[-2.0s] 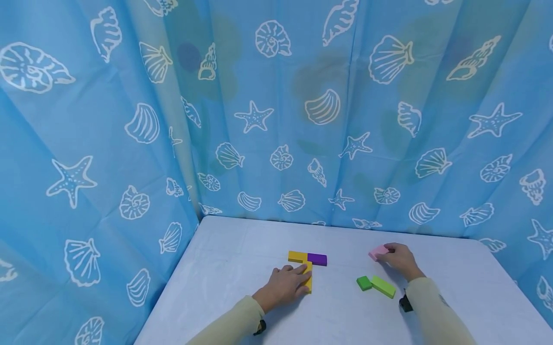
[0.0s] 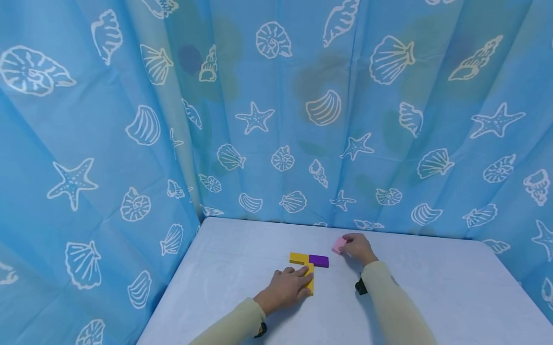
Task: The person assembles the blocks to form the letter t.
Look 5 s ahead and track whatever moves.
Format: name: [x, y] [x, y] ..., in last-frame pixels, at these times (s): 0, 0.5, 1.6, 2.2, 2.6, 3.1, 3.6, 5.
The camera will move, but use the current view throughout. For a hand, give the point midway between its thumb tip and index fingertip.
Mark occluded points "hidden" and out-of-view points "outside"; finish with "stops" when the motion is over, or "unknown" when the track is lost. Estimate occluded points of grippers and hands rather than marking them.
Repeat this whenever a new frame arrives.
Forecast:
pink block: [340, 245] [331, 243] [314, 243] [311, 245] [311, 245] [310, 245] hidden [310, 246]
right hand: [343, 241] [336, 239] [319, 238] [315, 240] stops

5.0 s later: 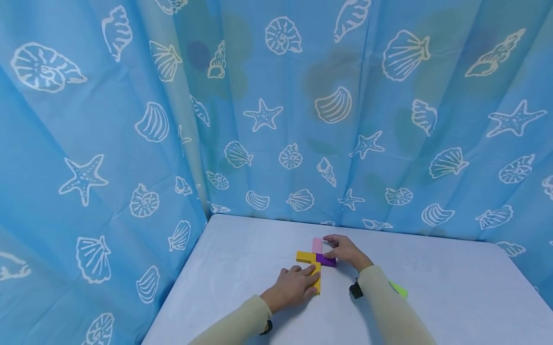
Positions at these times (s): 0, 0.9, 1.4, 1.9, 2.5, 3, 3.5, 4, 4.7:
right hand: [326, 244] [320, 239] [320, 239] [327, 236] [355, 241] [372, 250] [382, 262] [376, 273] [370, 279]

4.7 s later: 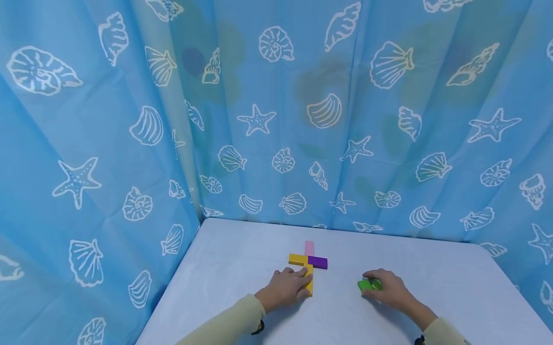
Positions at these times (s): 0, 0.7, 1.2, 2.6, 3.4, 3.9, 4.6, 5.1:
small dark green square block: [365, 286] [353, 286] [349, 289] [337, 299] [320, 304] [312, 304] stops
right hand: [361, 280] [351, 283] [347, 284] [340, 293] [325, 298] [317, 297] stops

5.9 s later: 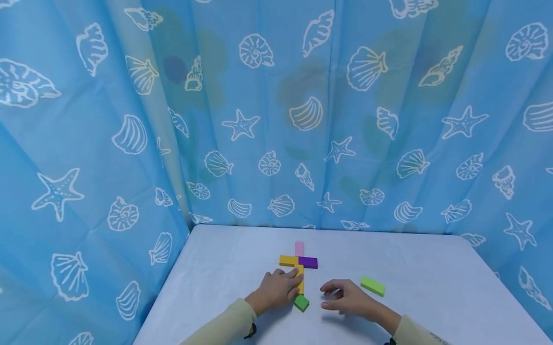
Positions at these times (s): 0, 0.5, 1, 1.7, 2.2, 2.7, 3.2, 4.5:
light green rectangular block: [372, 286] [372, 286] [372, 286] [372, 286] [372, 286] [372, 285] [373, 287] [352, 293]
right hand: [322, 292] [344, 284] [361, 274] [376, 276] [376, 278] [373, 281] [374, 282] [356, 287]

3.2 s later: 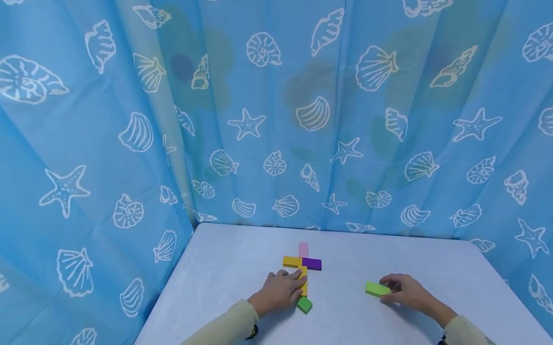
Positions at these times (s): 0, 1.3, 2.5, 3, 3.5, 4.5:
light green rectangular block: [378, 290] [356, 297] [327, 304] stops
right hand: [379, 286] [361, 290] [332, 298] [329, 299] [329, 299] [331, 294]

